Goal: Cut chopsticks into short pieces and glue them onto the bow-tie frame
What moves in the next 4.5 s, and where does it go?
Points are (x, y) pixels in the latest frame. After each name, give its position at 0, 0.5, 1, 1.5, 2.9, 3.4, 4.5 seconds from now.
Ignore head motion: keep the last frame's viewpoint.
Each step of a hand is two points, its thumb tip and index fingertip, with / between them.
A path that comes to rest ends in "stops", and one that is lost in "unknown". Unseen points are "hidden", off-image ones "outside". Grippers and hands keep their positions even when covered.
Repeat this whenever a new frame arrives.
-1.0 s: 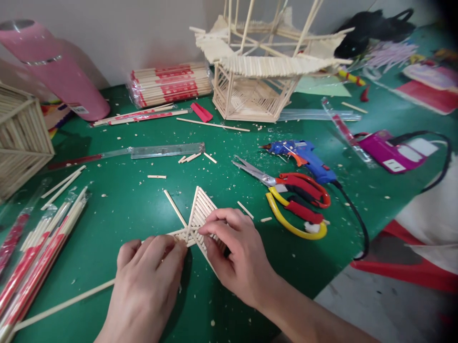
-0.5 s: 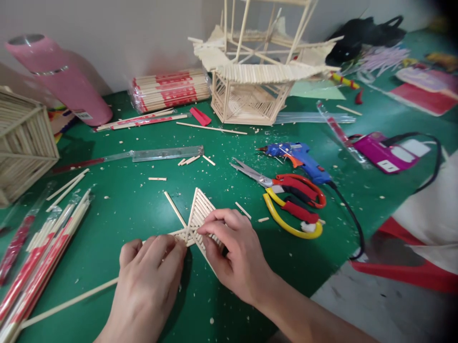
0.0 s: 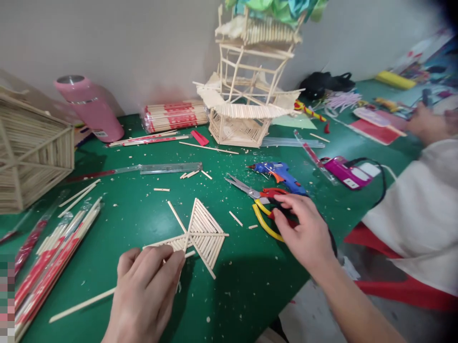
red and yellow handled scissors: (268, 203) (263, 201) (276, 203) (214, 218) (182, 230) (195, 227) (242, 219)
long wooden chopstick: (123, 288) (117, 290) (108, 293) (134, 282) (133, 261) (147, 264) (118, 288)
left hand: (172, 267)/(185, 255) (167, 272)/(181, 258) (163, 261)/(174, 255) (187, 245)/(201, 247) (167, 209)/(173, 208) (181, 212)/(188, 214) (160, 245)/(166, 242)
right hand: (278, 209)/(274, 198) (278, 217)/(275, 193) (283, 221)/(270, 199) (219, 238)/(222, 199) (194, 246)/(194, 215) (198, 243)/(198, 223) (228, 235)/(231, 216)

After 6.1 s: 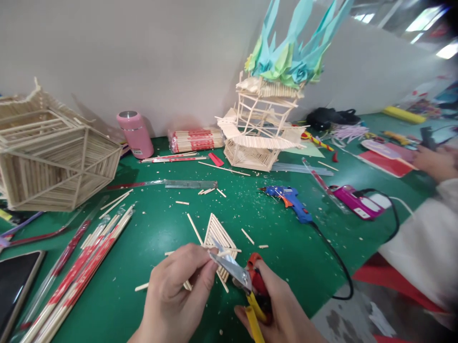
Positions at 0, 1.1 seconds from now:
right hand: (244, 302)/(242, 279) (248, 303)/(254, 273)

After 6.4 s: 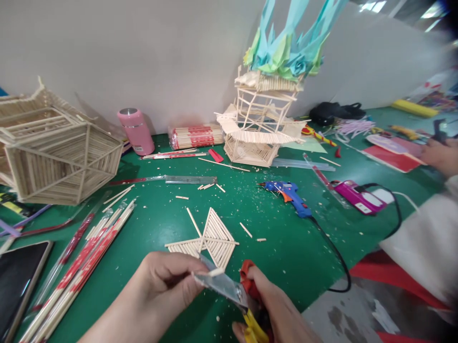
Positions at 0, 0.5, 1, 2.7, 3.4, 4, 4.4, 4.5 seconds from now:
red and yellow handled scissors: (245, 305) (248, 299) (285, 228) (281, 227) stops
long wooden chopstick: (168, 293) (168, 290) (138, 292) hidden (110, 314) (137, 246) stops
left hand: (213, 275)/(218, 299) (198, 253)/(206, 266) (165, 254)/(169, 242) unknown
right hand: (247, 327)/(242, 270) (245, 325)/(246, 270) (284, 237)/(289, 223) unknown

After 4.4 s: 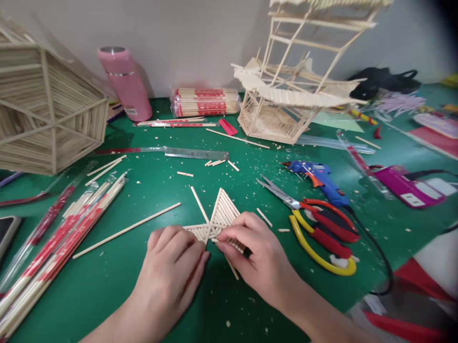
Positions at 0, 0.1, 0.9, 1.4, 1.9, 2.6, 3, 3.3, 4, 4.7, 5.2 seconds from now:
short chopstick piece: (215, 240) (213, 244) (209, 240) (210, 239) (212, 239) (214, 239) (212, 237) hidden hidden (219, 258) outside
left hand: (201, 249)/(210, 248) (202, 248)/(209, 248) (201, 245)/(207, 251) (203, 247)/(209, 245) (205, 244)/(209, 249) (204, 244)/(209, 247) (206, 244)/(211, 244) (206, 245)/(211, 243) (202, 253)/(208, 246) (219, 263)/(231, 255) unknown
right hand: (222, 238)/(217, 240) (221, 241)/(217, 245) (218, 239)/(214, 245) (218, 237)/(215, 244) (219, 238)/(215, 245) (225, 239)/(222, 245) (222, 239)/(221, 247) (220, 239)/(217, 245) (223, 239)/(219, 245) (223, 254)/(229, 259) outside

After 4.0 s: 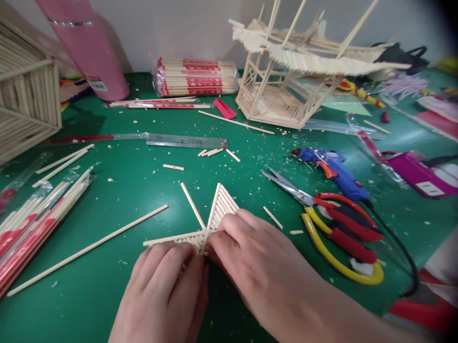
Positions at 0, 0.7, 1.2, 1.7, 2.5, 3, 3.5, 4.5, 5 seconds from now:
red and yellow handled scissors: (325, 213) (325, 213) (325, 213) (325, 213) (374, 259) (303, 307) (318, 319) hidden hidden
left hand: (197, 272)/(205, 261) (222, 308)/(240, 290) unknown
right hand: (223, 250)/(219, 260) (230, 297)/(239, 306) unknown

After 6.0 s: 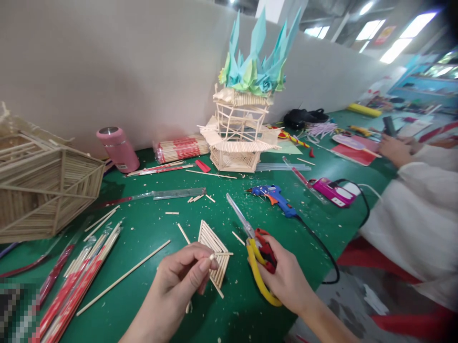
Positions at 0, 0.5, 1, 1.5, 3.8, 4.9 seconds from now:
red and yellow handled scissors: (256, 249) (254, 284) (255, 289) (256, 295) (251, 292) (247, 259)
short chopstick piece: (212, 257) (208, 258) (205, 263) (205, 269) (209, 259) (218, 274)
left hand: (212, 257)/(218, 275) (209, 257)/(214, 270) (207, 262)/(217, 271) (207, 267)/(220, 278) (207, 266)/(222, 262) (216, 263)/(216, 287)
right hand: (253, 260)/(252, 242) (266, 319)/(251, 278) (268, 329)/(256, 295) (259, 319)/(258, 304) (252, 305)/(249, 288) (208, 289)/(225, 267)

